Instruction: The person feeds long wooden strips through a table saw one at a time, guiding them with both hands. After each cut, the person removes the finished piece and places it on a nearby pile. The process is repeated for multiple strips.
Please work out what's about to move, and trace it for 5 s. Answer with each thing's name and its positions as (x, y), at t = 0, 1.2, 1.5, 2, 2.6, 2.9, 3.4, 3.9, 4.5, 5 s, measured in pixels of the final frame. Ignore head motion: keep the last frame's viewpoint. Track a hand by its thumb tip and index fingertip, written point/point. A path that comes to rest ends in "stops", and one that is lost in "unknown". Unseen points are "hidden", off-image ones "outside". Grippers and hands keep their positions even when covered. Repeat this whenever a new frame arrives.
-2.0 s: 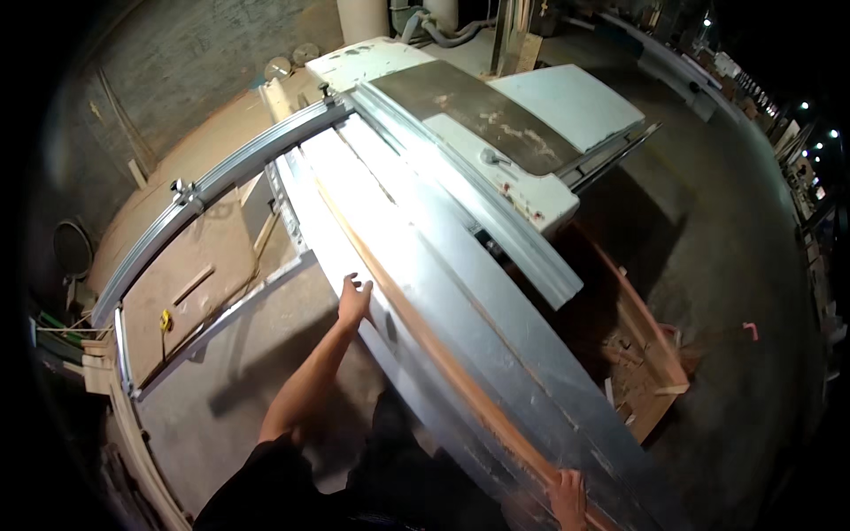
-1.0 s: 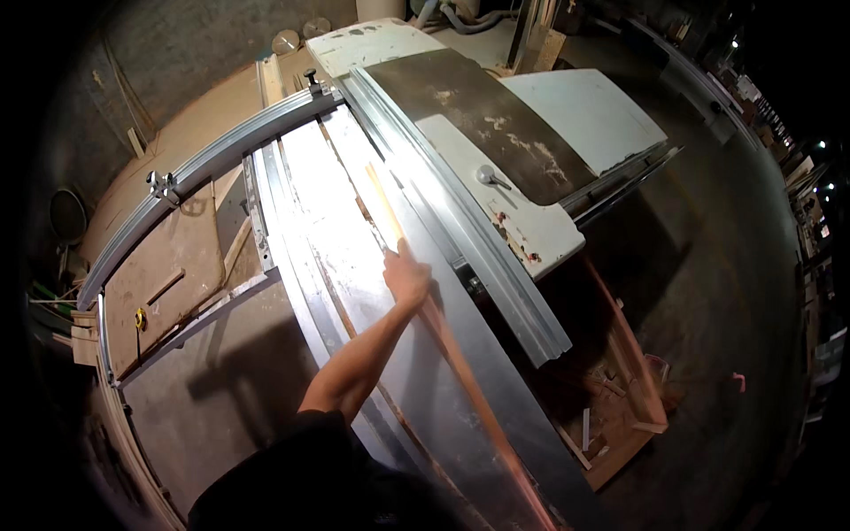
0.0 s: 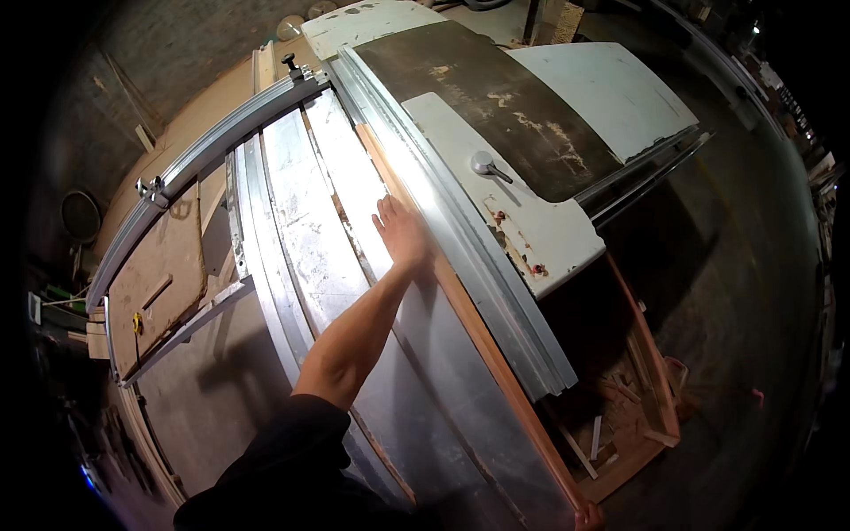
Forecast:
long wooden strip: (467, 313) (453, 285) (449, 273) (445, 274) (513, 379) outside outside (372, 391) (298, 477) (258, 462)
left hand: (412, 222)/(394, 199) (406, 204)/(391, 187) (405, 189)/(389, 177) (399, 195)/(383, 178) (438, 220)/(435, 208) (474, 188)/(483, 183) (357, 191)/(375, 184) (333, 339)/(353, 349) (173, 347)/(223, 325) (149, 331)/(178, 299)
right hand: (580, 512)/(584, 508) (570, 499)/(581, 495) (568, 494)/(578, 489) (568, 493)/(574, 489) outside outside outside outside outside outside

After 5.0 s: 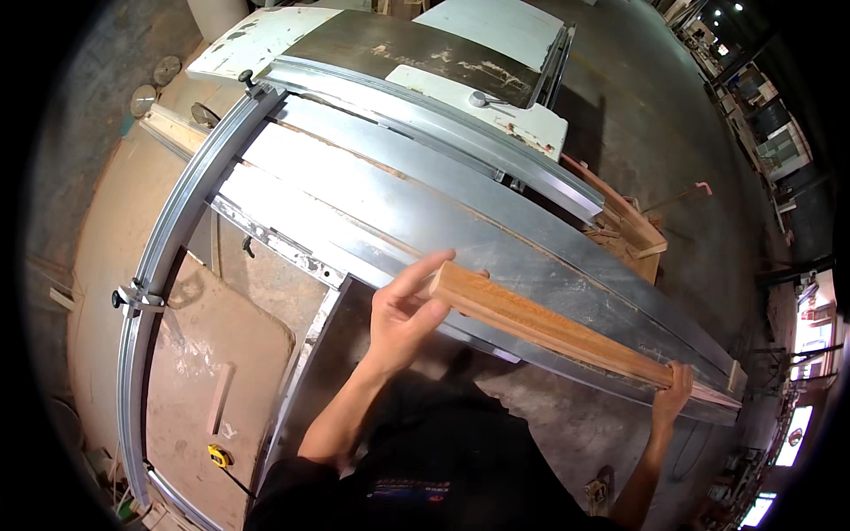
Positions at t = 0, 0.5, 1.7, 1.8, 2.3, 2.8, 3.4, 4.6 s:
long wooden strip: (558, 335) (557, 336) (554, 335) (555, 335) (544, 332) (539, 325) (520, 330) (569, 271)
left hand: (445, 301)/(440, 250) (436, 303)/(445, 256) (448, 313)/(436, 278) (446, 308)/(437, 274) (430, 303)/(432, 265) (405, 296)/(393, 275) (334, 296)/(325, 290) (466, 201)/(440, 199)
right hand: (671, 378)/(671, 368) (667, 384)/(667, 366) (655, 376)/(651, 368) (655, 376)/(651, 367) (640, 371)/(641, 356) (622, 364)/(619, 352) (582, 361)/(595, 341) (658, 343)/(664, 330)

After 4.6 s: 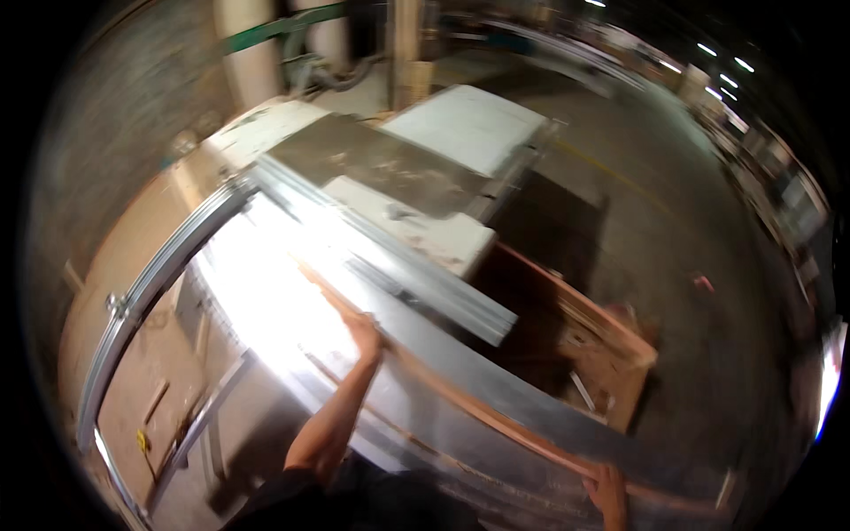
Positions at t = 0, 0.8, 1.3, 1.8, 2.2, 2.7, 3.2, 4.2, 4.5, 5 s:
long wooden strip: (458, 397) (430, 325) (415, 312) (399, 301) (398, 300) (391, 295) (387, 293) (371, 283) (377, 289) (370, 284)
left hand: (360, 313)/(340, 309) (361, 276)/(345, 271) (351, 263)/(333, 259) (334, 258)/(324, 254) (342, 260)/(327, 255) (332, 253)/(319, 249) (339, 257)/(323, 252) (324, 247)/(310, 244) (336, 255)/(321, 253) (325, 247)/(312, 244)
right hand: (587, 482)/(601, 467) (585, 424)/(589, 412) (590, 414)/(597, 416) (576, 404)/(580, 407) (571, 402)/(578, 406) (563, 400)/(567, 405) (550, 391)/(554, 395) (573, 405)/(578, 406) (567, 400)/(571, 409) (545, 392)/(554, 398)

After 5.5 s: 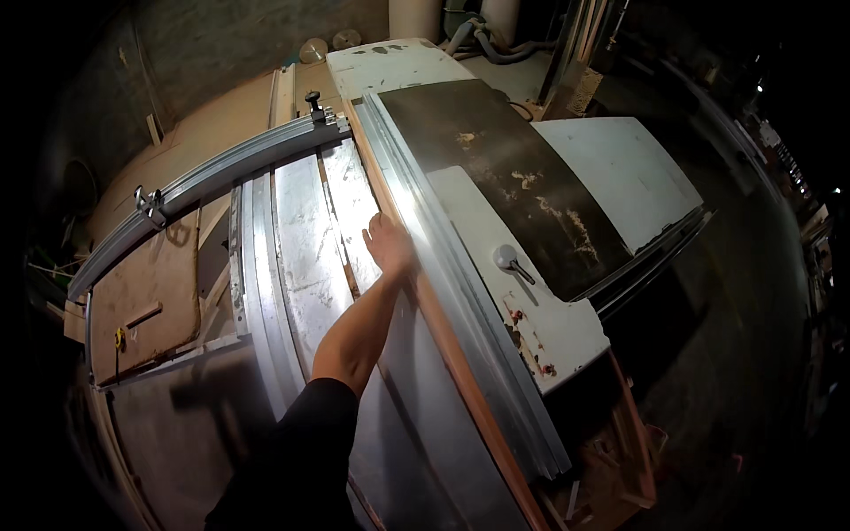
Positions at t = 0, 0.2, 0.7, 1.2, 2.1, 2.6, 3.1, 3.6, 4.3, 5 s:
long wooden strip: (430, 309) (434, 307) (438, 321) (438, 320) (439, 322) (436, 312) (454, 345) (445, 401) (425, 304) (432, 305)
left hand: (399, 227)/(385, 218) (406, 239)/(389, 228) (418, 265)/(402, 251) (408, 249)/(396, 238) (423, 278)/(407, 264) (411, 256)/(399, 244) (430, 277)/(413, 267) (405, 248)/(389, 252) (401, 246)/(395, 242) (413, 262)/(403, 249)
right hand: outside outside (544, 527)/(544, 530) outside (536, 524)/(541, 529) outside outside/(535, 530) outside outside (549, 530)/(554, 529)

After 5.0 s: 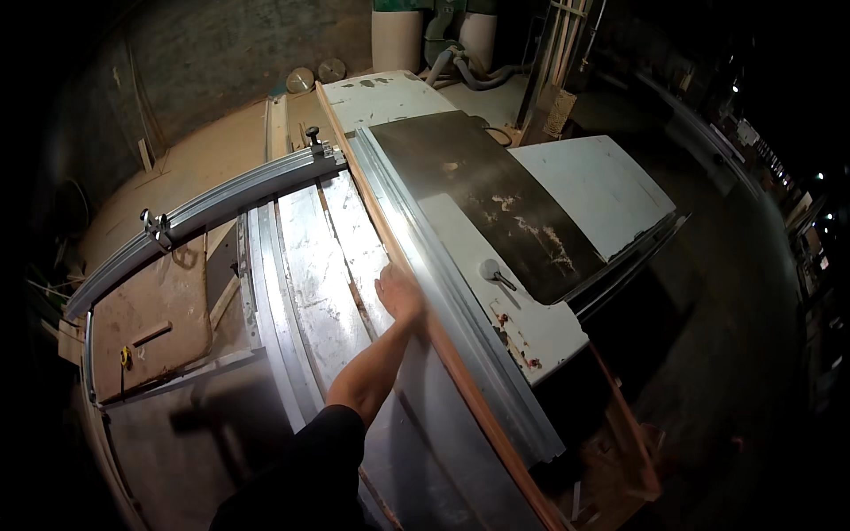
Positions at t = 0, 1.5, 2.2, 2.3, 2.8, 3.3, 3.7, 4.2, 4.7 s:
long wooden strip: (428, 316) (425, 307) (447, 373) (446, 371) (414, 274) (394, 251) (385, 234) (382, 233) (377, 228)
left hand: (408, 280)/(398, 269) (407, 264)/(398, 259) (393, 263)/(379, 266) (392, 258)/(379, 261) (435, 310)/(422, 302) (417, 286)/(401, 275) (406, 266)/(392, 257) (427, 305)/(410, 290) (436, 325)/(415, 304)
right hand: (554, 517)/(559, 516) (537, 519)/(546, 503) (512, 493)/(516, 473) (509, 488)/(510, 465) (516, 478)/(513, 459) (502, 448)/(495, 428) (490, 422)/(481, 404) (476, 399)/(469, 380) (458, 367)/(452, 349)

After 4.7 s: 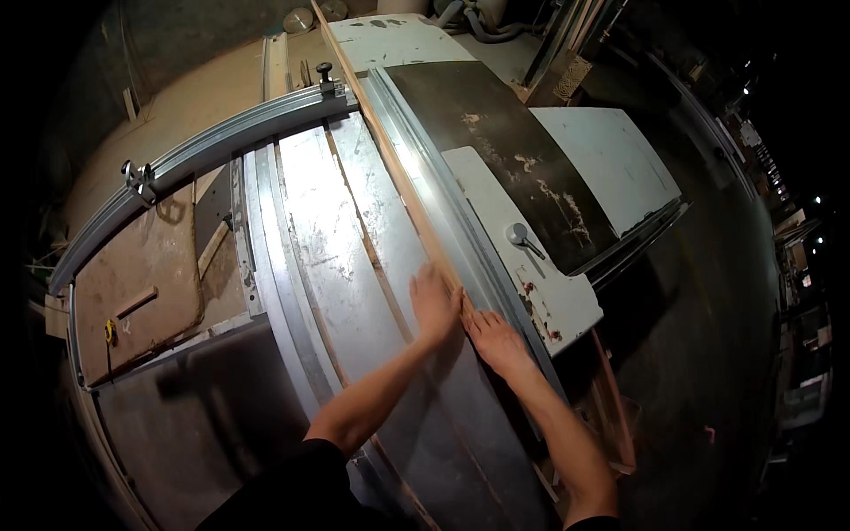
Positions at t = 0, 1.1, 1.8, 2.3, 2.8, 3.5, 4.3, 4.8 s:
long wooden strip: (398, 179) (381, 141) (385, 158) (390, 149) (376, 139) (384, 144) (387, 159) (392, 161)
short wooden push stick: (135, 301) (135, 301) (135, 301) (135, 301) (149, 287) (405, 384) (400, 373) (479, 313)
left hand: (456, 289)/(435, 265) (448, 262)/(431, 242) (435, 251)/(420, 234) (242, 300)/(234, 280) (149, 294)/(150, 278) (421, 310)/(418, 300) (427, 228)/(415, 226) (429, 229)/(418, 233)
right hand: (478, 335)/(473, 316) (463, 299)/(462, 288) (453, 286)/(448, 278) (472, 285)/(464, 276) (459, 278)/(452, 265) (452, 275)/(451, 266) (413, 403)/(431, 378) (492, 371)/(502, 342)

